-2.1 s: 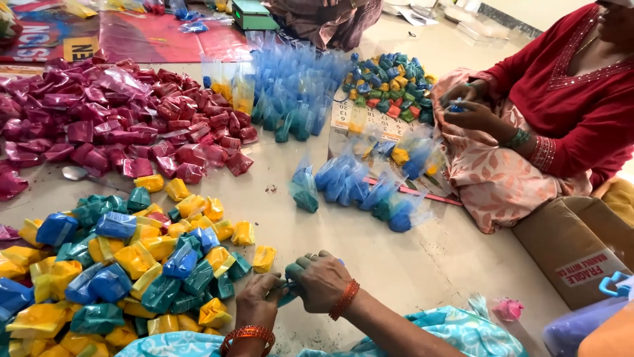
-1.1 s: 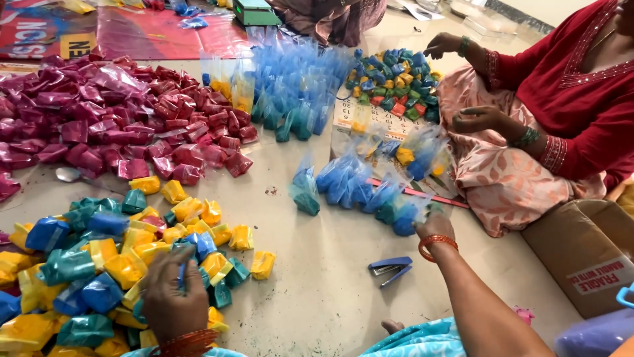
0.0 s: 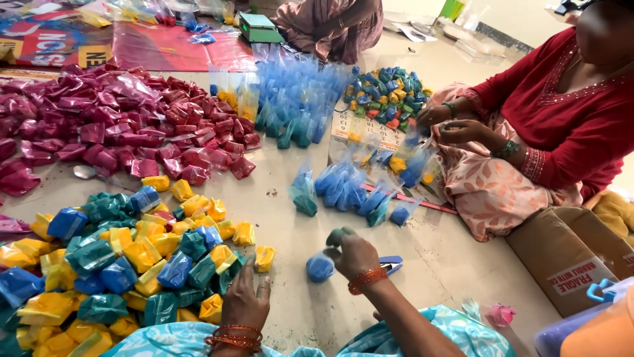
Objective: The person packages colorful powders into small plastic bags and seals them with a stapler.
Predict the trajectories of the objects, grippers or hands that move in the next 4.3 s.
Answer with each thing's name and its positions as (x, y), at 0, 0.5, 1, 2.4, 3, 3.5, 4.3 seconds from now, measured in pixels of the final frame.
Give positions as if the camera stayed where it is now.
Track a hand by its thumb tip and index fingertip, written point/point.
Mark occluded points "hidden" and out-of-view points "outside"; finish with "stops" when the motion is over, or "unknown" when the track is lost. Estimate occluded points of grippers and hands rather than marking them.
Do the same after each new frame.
small bag of blue powder: (320, 267) (324, 251) (310, 274) (263, 276) (300, 265) (298, 262) (296, 254)
left hand: (267, 281)/(251, 256) (268, 284)/(256, 262) (269, 287)/(259, 265) (221, 266)/(259, 256) (235, 275)/(252, 270) (234, 273)/(254, 271) (228, 274)/(250, 271)
right hand: (327, 252)/(329, 245) (336, 239)/(331, 235) (320, 267)/(316, 266) (290, 289)/(288, 269) (306, 277)/(305, 265) (313, 253)/(312, 252) (298, 266)/(301, 256)

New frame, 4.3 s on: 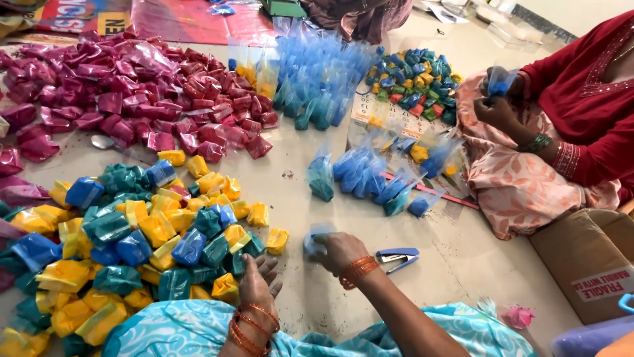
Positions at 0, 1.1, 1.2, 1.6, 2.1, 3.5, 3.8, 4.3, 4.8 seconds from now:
small bag of blue powder: (315, 243) (296, 267) (300, 269) (298, 265) (316, 276) (299, 277) (309, 283) (287, 265) (283, 269)
left hand: (243, 258)/(264, 256) (262, 247)/(288, 247) (278, 249)/(295, 244) (288, 252)/(292, 240) (304, 263)/(309, 254) (279, 253)/(292, 245) (290, 256)/(303, 252) (268, 250)/(275, 243) (269, 249)/(275, 243)
right hand: (313, 254)/(317, 245) (320, 258)/(319, 254) (320, 258)/(321, 252) (321, 252)/(317, 243) (321, 245)/(327, 234) (319, 257)/(316, 235) (314, 248)/(318, 228) (294, 268)/(306, 250) (307, 260)/(305, 252)

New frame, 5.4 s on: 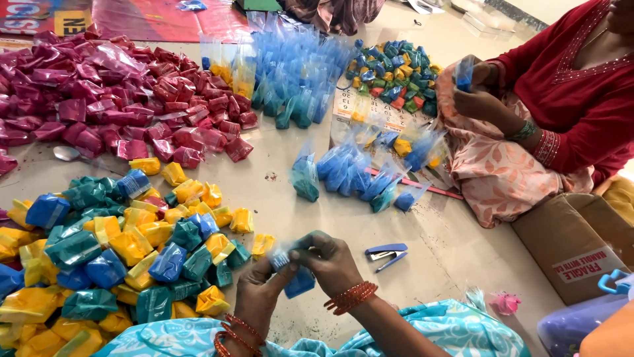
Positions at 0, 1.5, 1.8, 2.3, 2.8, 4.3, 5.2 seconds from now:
left hand: (291, 265)/(292, 258) (285, 280)/(280, 270) (275, 280)/(284, 267) (276, 275)/(283, 266) (278, 278)/(285, 267) (286, 272)/(284, 264) (290, 263)/(285, 262)
right hand: (295, 255)/(295, 253) (301, 276)/(302, 267) (308, 273)/(304, 268) (307, 269)/(305, 262) (310, 273)/(304, 267) (305, 272)/(304, 263) (310, 268)/(306, 258)

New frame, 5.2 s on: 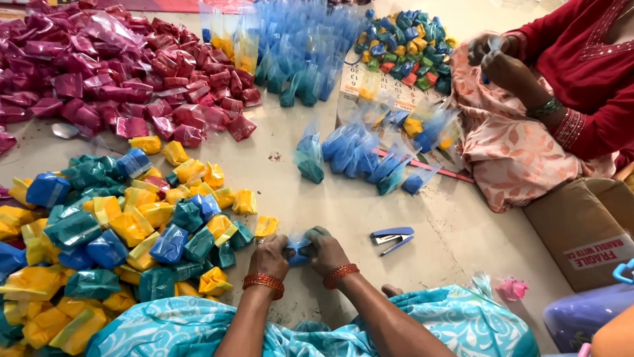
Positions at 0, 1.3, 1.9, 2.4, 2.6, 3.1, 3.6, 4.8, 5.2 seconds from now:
blue stapler: (393, 238) (393, 238) (393, 238) (393, 238) (393, 238) (393, 238) (393, 238) (377, 243) (309, 254)
small bag of blue powder: (296, 253) (296, 259) (291, 259) (293, 257) (294, 257) (289, 256) (288, 256) (291, 256) (288, 264)
left hand: (289, 246)/(285, 245) (275, 236)/(286, 231) (285, 242)/(284, 236) (274, 242)/(283, 234) (282, 245)/(283, 235) (277, 245)/(281, 241) (280, 250)/(280, 245) (286, 255)/(284, 248) (288, 261)/(287, 252)
right hand: (310, 251)/(306, 241) (304, 239)/(298, 236) (299, 241)/(295, 226) (306, 238)/(301, 237) (309, 239)/(298, 237) (301, 245)/(302, 242) (304, 245)/(297, 241) (387, 239)/(382, 231) (318, 264)/(313, 249)

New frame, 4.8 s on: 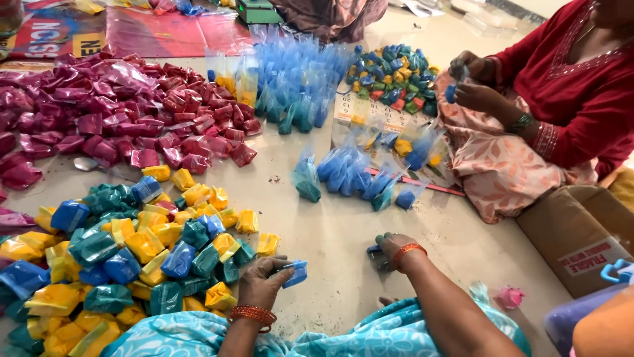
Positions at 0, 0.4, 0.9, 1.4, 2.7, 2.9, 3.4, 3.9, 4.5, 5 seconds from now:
blue stapler: (378, 256) (312, 266) (313, 267) (314, 268) (356, 251) stops
small bag of blue powder: (295, 273) (293, 281) (297, 280) (295, 279) (128, 284) stops
small bag of teal powder: (307, 184) (307, 184) (307, 184) (307, 184) (311, 187) (310, 187) (322, 190) (293, 254) (310, 235) (317, 237)
left hand: (291, 271)/(288, 264) (292, 278)/(292, 269) (297, 279)/(297, 270) (296, 280)/(295, 273) (259, 253)/(242, 227) (262, 253)/(248, 228) (261, 261)/(246, 233) (265, 263)/(254, 239) (272, 261)/(261, 239) (274, 260)/(263, 239)
right hand: (389, 253)/(384, 245) (321, 279)/(316, 265) (310, 281)/(309, 262) (310, 281)/(309, 262) (325, 196)/(316, 182) (324, 192)/(321, 194) (356, 188)/(355, 184) (315, 248)/(313, 231) (318, 220)/(323, 217) (327, 223)/(323, 222)

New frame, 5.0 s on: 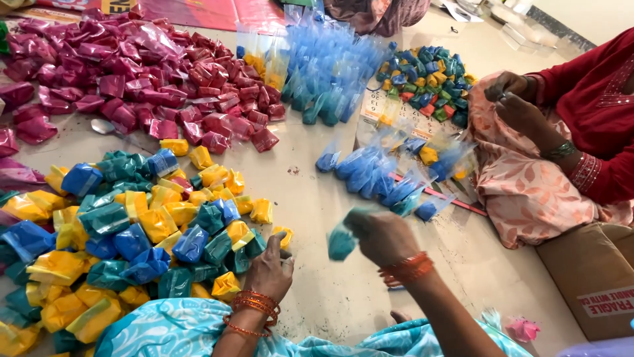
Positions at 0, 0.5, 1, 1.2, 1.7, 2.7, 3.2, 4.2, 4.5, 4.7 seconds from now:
small bag of teal powder: (342, 243) (321, 254) (315, 257) (309, 254) (290, 264) (312, 263) (333, 235) (308, 253) (309, 258) (315, 260)
left hand: (291, 259)/(282, 235) (290, 259)/(280, 234) (288, 259)/(279, 236) (265, 235)/(272, 245) (262, 237)/(286, 241) (269, 245)/(272, 244) (274, 246)/(275, 246) (296, 242)/(305, 233) (301, 243)/(310, 234) (306, 244)/(318, 238)
right hand: (354, 230)/(349, 227) (334, 246)/(330, 242) (319, 258)/(317, 258) (327, 258)/(322, 253) (309, 255)/(307, 251) (297, 267)/(315, 265) (354, 228)/(355, 225) (333, 229)/(331, 212) (330, 241)/(326, 232) (342, 245)/(335, 236)

